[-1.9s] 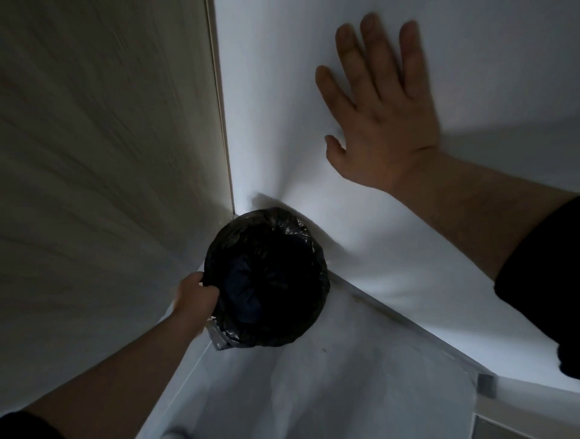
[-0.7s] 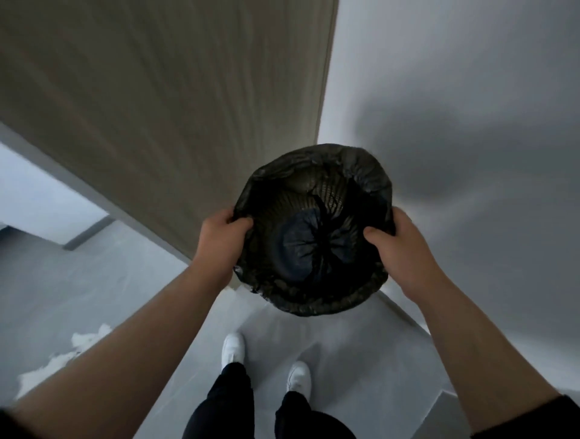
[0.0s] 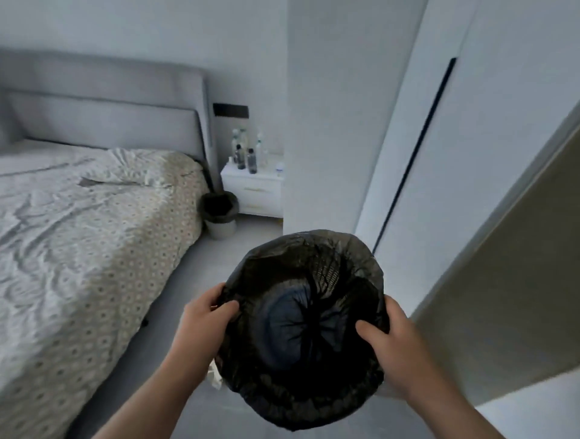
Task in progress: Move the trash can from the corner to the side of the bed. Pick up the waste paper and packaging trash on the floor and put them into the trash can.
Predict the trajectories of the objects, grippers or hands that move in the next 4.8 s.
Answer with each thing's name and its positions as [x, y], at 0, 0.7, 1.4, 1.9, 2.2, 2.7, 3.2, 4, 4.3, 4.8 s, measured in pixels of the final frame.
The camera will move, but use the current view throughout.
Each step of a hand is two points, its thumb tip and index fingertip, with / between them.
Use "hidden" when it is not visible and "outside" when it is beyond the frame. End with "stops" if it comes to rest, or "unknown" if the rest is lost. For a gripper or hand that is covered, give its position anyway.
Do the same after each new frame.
trash can with black liner: [304, 328] [150, 246] [151, 191] [151, 236] [158, 278] [154, 319] stops
left hand: [238, 307]/[252, 289] [68, 239]/[79, 219] [98, 177]/[106, 160] [113, 226]/[119, 208] [125, 272]/[132, 256] [133, 313]/[134, 301] [139, 318]/[136, 309] [189, 300]/[192, 297] [211, 306]/[213, 308] [209, 314]/[213, 310]
right hand: [356, 319]/[359, 299] [182, 218]/[181, 200] [176, 171]/[175, 155] [171, 222]/[173, 211] [175, 265]/[179, 255] [173, 306]/[174, 296] [175, 313]/[174, 307] [199, 313]/[202, 314] [204, 331]/[209, 315] [208, 328]/[214, 316]

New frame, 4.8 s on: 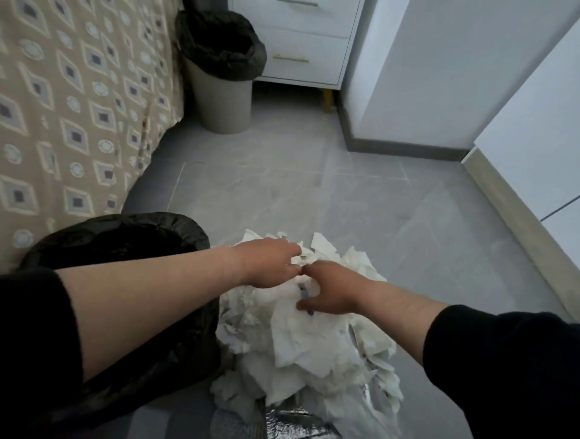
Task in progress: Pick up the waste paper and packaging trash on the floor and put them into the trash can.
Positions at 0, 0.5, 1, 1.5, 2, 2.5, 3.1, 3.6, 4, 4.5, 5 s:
tissues with blue-printed plastic wrapper: [306, 297] [305, 311] [346, 342] [506, 435] [347, 301] [328, 270] [151, 183] [119, 208] [170, 287] [122, 95] [166, 291]
left hand: [300, 265]/[298, 257] [250, 291]/[254, 274] outside/[194, 404] unknown
right hand: [297, 304]/[295, 271] [312, 324]/[310, 317] [403, 362]/[420, 400] unknown

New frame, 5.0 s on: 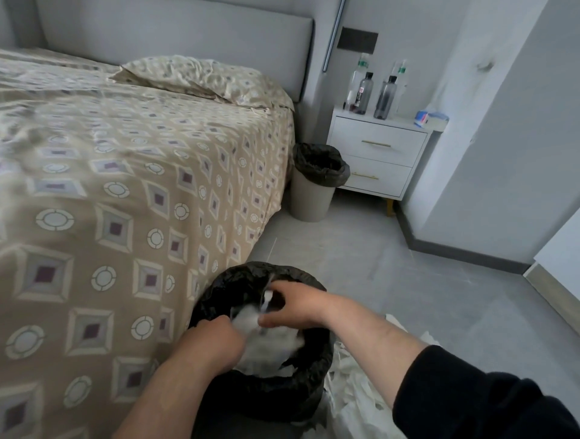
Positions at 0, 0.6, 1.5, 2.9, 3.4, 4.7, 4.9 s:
tissues with blue-printed plastic wrapper: [265, 337] [226, 350] [226, 350] hidden hidden hidden hidden
crumpled white tissue: hidden [421, 419] [416, 395] [275, 351] stops
tissue scraps with round printed seal: hidden hidden [454, 387] [458, 355] [349, 265] hidden hidden
left hand: [229, 331]/[227, 335] [364, 344]/[358, 331] [397, 402]/[405, 409] [281, 328]/[257, 306] [244, 325]/[230, 328] [409, 420]/[398, 372] outside/[394, 374]
right hand: [256, 318]/[265, 286] [462, 352]/[460, 347] [461, 401]/[457, 375] [460, 361]/[473, 375] [348, 267]/[351, 253] [469, 402]/[465, 389] [461, 412]/[454, 397]

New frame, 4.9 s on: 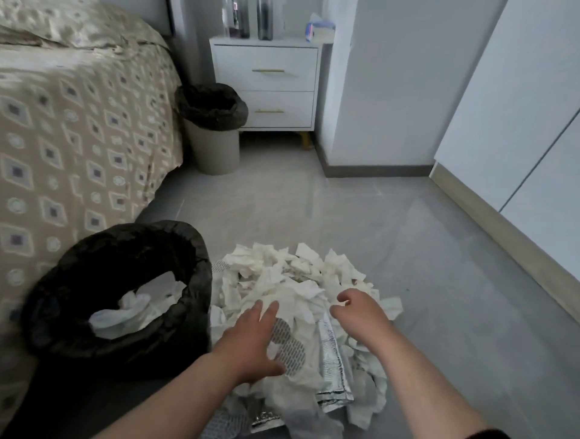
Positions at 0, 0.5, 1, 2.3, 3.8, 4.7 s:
silver foil bag: [324, 367] [324, 367] [338, 319] [342, 282] [123, 254] [134, 248]
wad of tissues with round seals: [283, 335] [279, 335] [275, 308] [140, 305] hidden hidden
left hand: [285, 365]/[276, 296] [281, 349]/[277, 330] [264, 308]/[260, 305] [124, 281]/[103, 262] [67, 311]/[78, 297] [128, 284]/[117, 276]
right hand: [334, 309]/[334, 299] [302, 335]/[309, 336] [331, 316]/[329, 312] [357, 284]/[362, 283] [159, 276]/[157, 274] [268, 258]/[278, 264]

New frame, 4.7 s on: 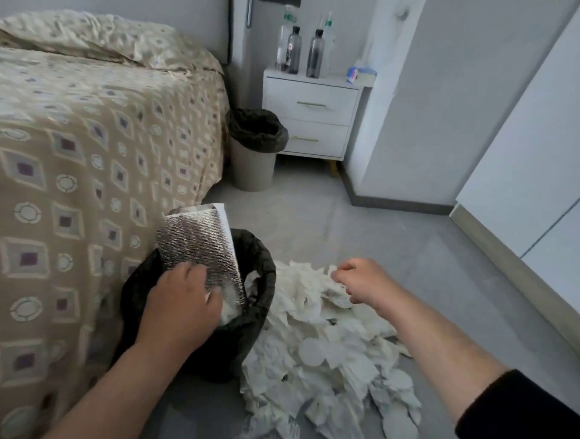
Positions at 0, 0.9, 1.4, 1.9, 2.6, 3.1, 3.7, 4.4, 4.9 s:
white tissues with round pad: hidden [325, 343] [328, 340] [329, 295] [203, 276] [209, 281] [200, 286] [200, 286] hidden
bunch of white paper strips: hidden hidden [352, 365] [360, 350] [360, 335] [338, 367] [331, 360] [258, 233] [191, 284]
left hand: [216, 286]/[204, 277] [331, 367]/[319, 329] [315, 336]/[315, 334] [326, 300]/[325, 291] [201, 259]/[197, 263] [218, 285]/[212, 274] [191, 292]/[175, 287] [143, 259]/[160, 256] [113, 251]/[158, 258]
right hand: [333, 278]/[339, 285] [387, 339]/[387, 331] [343, 359]/[346, 330] [374, 341]/[380, 342] [379, 339]/[390, 341] [352, 376]/[357, 371] [353, 356]/[346, 348] [272, 224]/[266, 217] [211, 263]/[200, 239]

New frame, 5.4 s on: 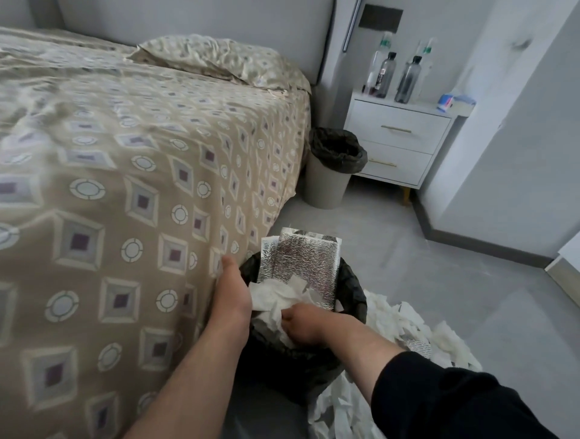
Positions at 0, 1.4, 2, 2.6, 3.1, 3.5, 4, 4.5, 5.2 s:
large wad of white tissues: hidden [367, 426] [405, 401] [376, 337] [294, 269] [305, 311] [305, 311] hidden hidden
small wad of white tissues: hidden [460, 387] [458, 388] [504, 377] [482, 373] [485, 379] [415, 287] [299, 301] [346, 314]
left hand: [227, 252]/[251, 266] outside/[365, 414] [392, 400]/[392, 386] [370, 328]/[374, 322] [287, 273]/[280, 266] [290, 295]/[277, 273] [280, 303]/[257, 283] [273, 294]/[264, 286] [377, 334]/[361, 321]
right hand: [282, 320]/[281, 322] [433, 412]/[449, 370] [465, 393]/[462, 399] [502, 374]/[503, 376] [474, 371]/[474, 366] [469, 370]/[475, 365] [411, 288]/[411, 282] [300, 318]/[300, 302] [474, 394]/[471, 368]

